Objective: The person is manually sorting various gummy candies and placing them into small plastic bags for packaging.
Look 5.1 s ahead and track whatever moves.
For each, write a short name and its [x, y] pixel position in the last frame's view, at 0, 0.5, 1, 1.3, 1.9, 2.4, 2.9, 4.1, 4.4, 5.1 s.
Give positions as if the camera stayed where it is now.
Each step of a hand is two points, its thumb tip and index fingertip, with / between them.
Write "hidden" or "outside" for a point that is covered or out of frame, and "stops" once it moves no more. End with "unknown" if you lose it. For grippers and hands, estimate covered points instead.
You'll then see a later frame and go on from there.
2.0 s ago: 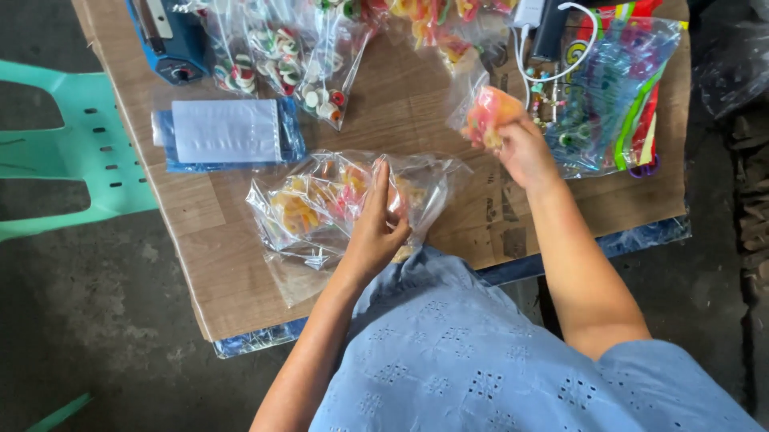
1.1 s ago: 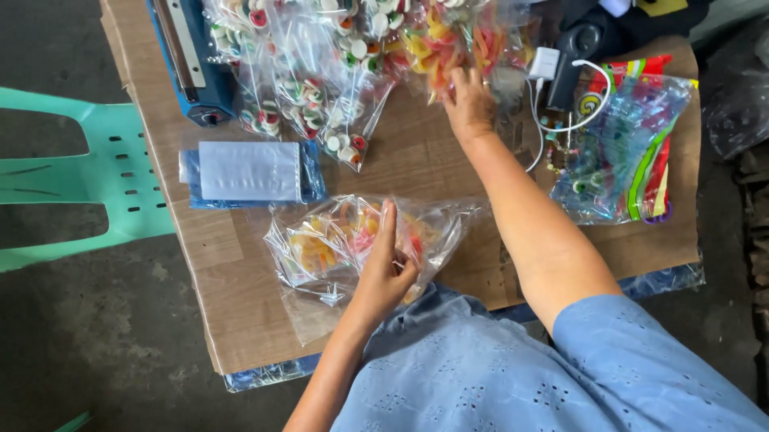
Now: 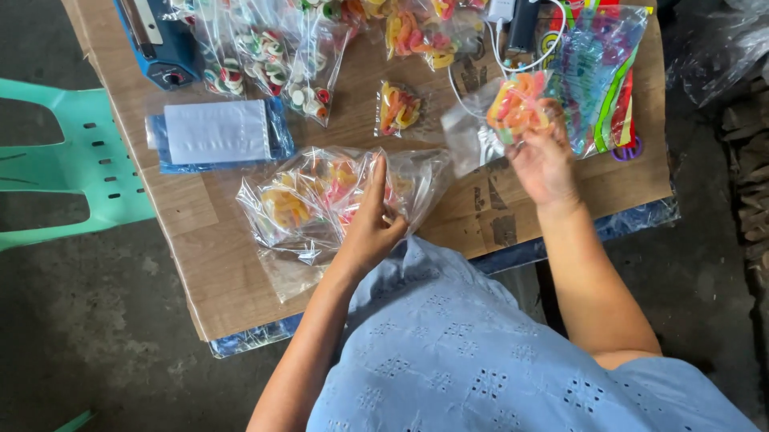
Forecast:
large clear plastic bag: [339, 206] [334, 210] [332, 204] [335, 204] [321, 204] [315, 205] [320, 212] stops
small gummy worm packet: [514, 110] [385, 198] hidden hidden hidden hidden hidden hidden hidden hidden
small gummy worm packet: [398, 108] [398, 108] [437, 99] [404, 182] hidden hidden hidden hidden hidden hidden
small gummy worm packet: hidden hidden hidden [402, 33] [402, 33] [370, 75] [428, 155] [365, 197] hidden hidden
small gummy worm packet: hidden hidden hidden hidden hidden [364, 24] [419, 131] [419, 131] [411, 141] [385, 196]
left hand: [399, 222]/[382, 157] [372, 232]/[349, 169] [376, 225]/[366, 161] [383, 218]/[365, 158] [358, 220]/[339, 163] [353, 219]/[339, 160] [364, 240]/[349, 183] [364, 247]/[338, 186] [370, 249]/[358, 186] [385, 247]/[369, 184]
right hand: [518, 130]/[536, 100] [408, 170]/[391, 170] [438, 111]/[435, 90] [413, 196]/[393, 186] [378, 48]/[377, 60] [392, 67]/[393, 78] [461, 148]/[494, 129] [384, 190]/[376, 181] [419, 156]/[421, 129] [368, 247]/[358, 244]

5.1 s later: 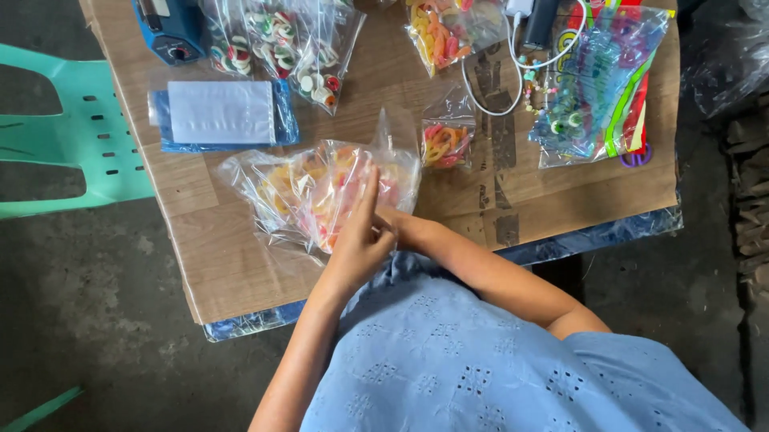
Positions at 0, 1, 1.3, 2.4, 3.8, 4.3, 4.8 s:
large clear plastic bag: [324, 194] [332, 192] [333, 193] [349, 191] [349, 179] [335, 190] [329, 195]
small gummy worm packet: [446, 142] [384, 186] [369, 188] hidden hidden hidden hidden
small gummy worm packet: hidden hidden hidden outside outside [452, 69] [383, 188]
colorful bead bracelet: [535, 83] [535, 83] [535, 83] [531, 79] [548, 71] stops
left hand: [384, 232]/[372, 166] [387, 230]/[377, 165] [369, 230]/[347, 171] [374, 222]/[359, 162] [384, 208]/[363, 153] [375, 217]/[358, 159] [389, 236]/[381, 162]
right hand: [366, 233]/[356, 230] [373, 229]/[358, 210] [367, 233]/[358, 221] [542, 96]/[538, 90] [472, 7]/outside [456, 87]/[455, 61] [371, 234]/[358, 229]

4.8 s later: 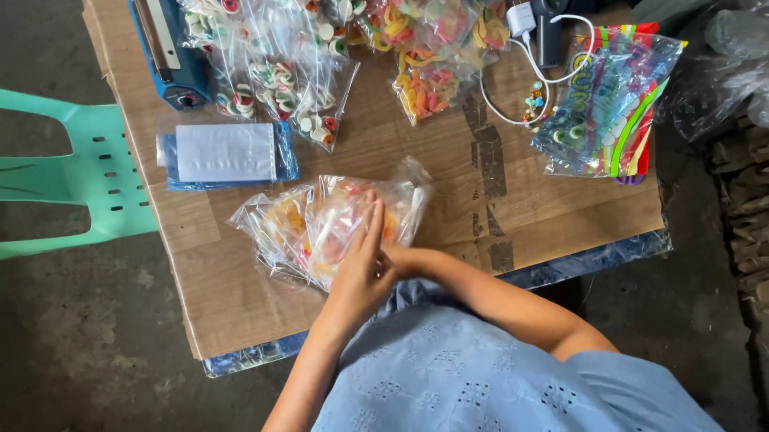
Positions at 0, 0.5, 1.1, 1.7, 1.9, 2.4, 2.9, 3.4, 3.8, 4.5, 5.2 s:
large clear plastic bag: [330, 228] [326, 225] [329, 226] [333, 224] [333, 220] [330, 226] [329, 229] [335, 220] [333, 232] [332, 245] [254, 355]
small gummy worm packet: [427, 88] [415, 104] [380, 220] hidden hidden hidden hidden hidden hidden hidden hidden
small gummy worm packet: hidden [390, 33] [390, 33] [392, 39] [399, 44] [465, 164] [384, 220] hidden hidden hidden hidden
small gummy worm packet: hidden [438, 78] [438, 78] [438, 78] [438, 78] [438, 78] [438, 78] [434, 128] [475, 169] hidden hidden
left hand: [389, 266]/[379, 196] [359, 253]/[368, 203] [388, 250]/[382, 184] [353, 240]/[337, 187] [352, 241]/[338, 188] [372, 247]/[364, 185] [368, 252]/[348, 194] [368, 245]/[367, 192] [386, 255]/[380, 197] [378, 293]/[369, 234] outside/[93, 393]
right hand: [372, 264]/[358, 259] [405, 132]/[409, 97] [375, 238]/[358, 225] [387, 66]/[394, 36] [404, 66]/[404, 50] [483, 165]/[475, 152] [393, 211]/[390, 205] [424, 159]/[433, 144] [489, 179]/[489, 173] [418, 197]/[459, 162] [369, 264]/[343, 269]

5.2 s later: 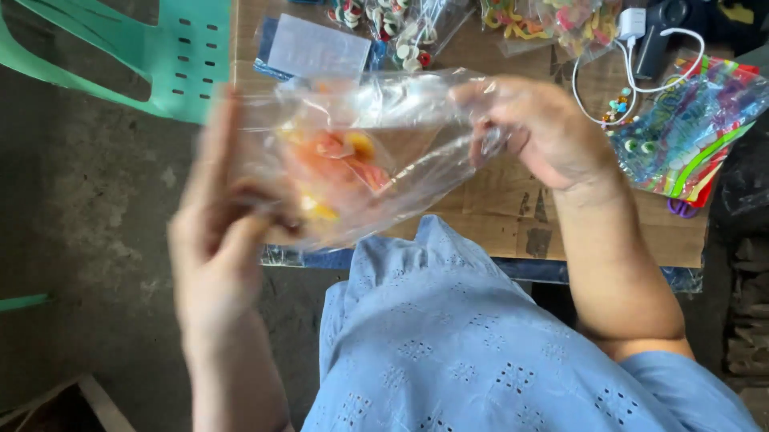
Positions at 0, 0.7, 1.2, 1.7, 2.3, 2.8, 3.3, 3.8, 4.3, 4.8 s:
large clear plastic bag: [361, 156] [400, 130] [392, 161] [398, 152] [399, 149] [424, 97] [451, 96] [440, 87] [395, 149] [395, 147]
small gummy eyeball packet: hidden hidden hidden hidden hidden [484, 65] [485, 63] [485, 63] [485, 63] outside
small gummy worm packet: hidden hidden hidden [517, 41] [511, 33] [493, 113] [581, 114] [448, 115] hidden hidden
left hand: [272, 214]/[229, 108] [416, 180]/[424, 104] [405, 184]/[411, 153] [417, 164]/[420, 136] [412, 170]/[420, 134] [403, 139]/[396, 99] [437, 147]/[443, 75] [425, 143]/[435, 66] [420, 179]/[426, 156] [413, 182]/[429, 154]
right hand: [488, 117]/[457, 119] [445, 215]/[444, 204] [475, 41]/[491, 2] [465, 22]/outside [474, 15]/[478, 7] [475, 148]/[485, 98] [586, 133]/[600, 104] [490, 111]/[473, 105] [483, 45]/[510, 18] outside

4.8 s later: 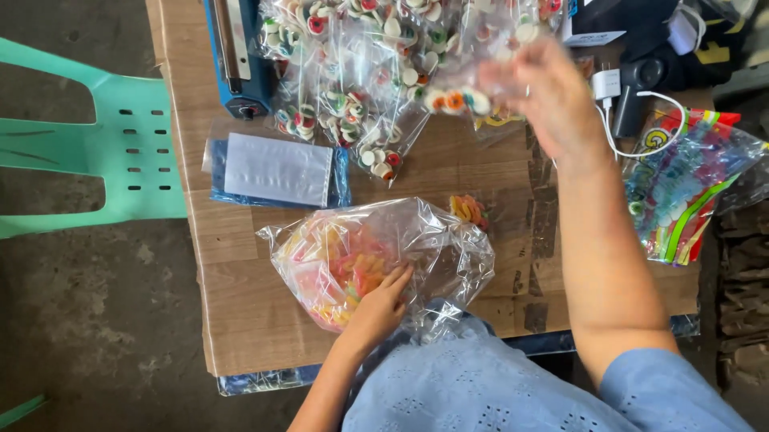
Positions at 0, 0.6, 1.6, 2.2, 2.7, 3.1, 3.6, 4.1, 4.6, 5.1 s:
large clear plastic bag: [376, 264] [373, 263] [423, 293] [403, 242] [405, 255] [429, 265] [411, 270] [408, 263] [411, 281] [406, 319]
small gummy worm packet: [469, 211] [460, 209] [416, 313] hidden hidden hidden hidden hidden hidden hidden
small gummy worm packet: hidden [465, 87] [465, 87] [475, 80] [492, 179] [563, 159] [433, 274] hidden hidden hidden
small gummy worm packet: hidden hidden hidden hidden [513, 126] [513, 126] [513, 126] [486, 122] [542, 206] [410, 280]
left hand: [400, 304]/[412, 265] [371, 323]/[389, 269] [412, 352]/[402, 286] [375, 304]/[398, 253] [369, 331]/[405, 281] [416, 323]/[420, 252] [397, 313]/[377, 237] [398, 319]/[381, 243] [421, 343]/[410, 265] [414, 401]/[414, 320]
right hand: [515, 66]/[513, 65] [442, 220]/[452, 184] [415, 311]/[390, 297] [451, 116]/[465, 81] [469, 203]/[477, 177] [556, 174]/[566, 149] [500, 187]/[479, 175] [461, 123]/[470, 124] [626, 228]/[624, 238] [394, 267]/[382, 238]

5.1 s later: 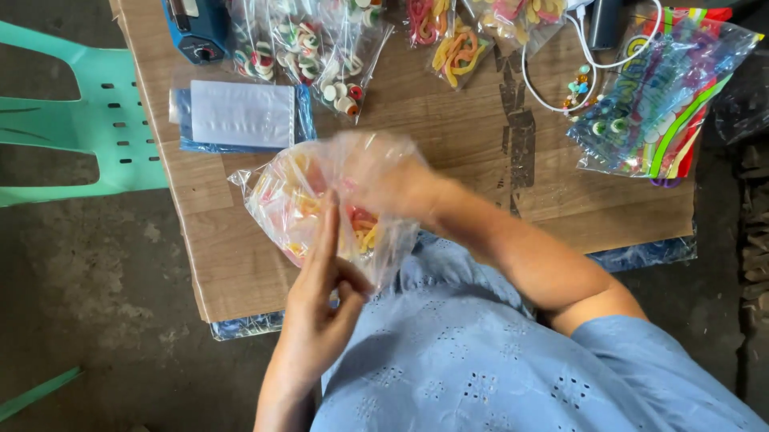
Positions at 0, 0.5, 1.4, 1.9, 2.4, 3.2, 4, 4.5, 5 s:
large clear plastic bag: [330, 206] [351, 164] [362, 154] [357, 144] [372, 149] [372, 152] [376, 144] [379, 153] [380, 143]
small gummy worm packet: [458, 54] [456, 47] [409, 173] hidden hidden hidden hidden hidden hidden
small gummy worm packet: [427, 20] [427, 20] [427, 20] [452, 73] [429, 162] hidden hidden hidden hidden
small gummy worm packet: hidden hidden hidden hidden outside [553, 90] hidden hidden hidden
small gummy worm packet: hidden hidden hidden hidden hidden outside [494, 7] [538, 90] hidden
left hand: [349, 291]/[334, 203] [353, 233]/[341, 148] [388, 203]/[367, 120] [377, 194]/[358, 113] [392, 198]/[371, 110] [391, 209]/[378, 126] [381, 212]/[352, 124] [402, 205]/[377, 118] [386, 208]/[356, 120]
right hand: [339, 180]/[331, 156] [482, 63]/[470, 68] [480, 100]/[465, 84] [442, 92]/[448, 65] [526, 126]/[507, 104] [578, 102]/[564, 83] [485, 31]/[510, 2] [529, 123]/[509, 124] [515, 35]/[535, 3]

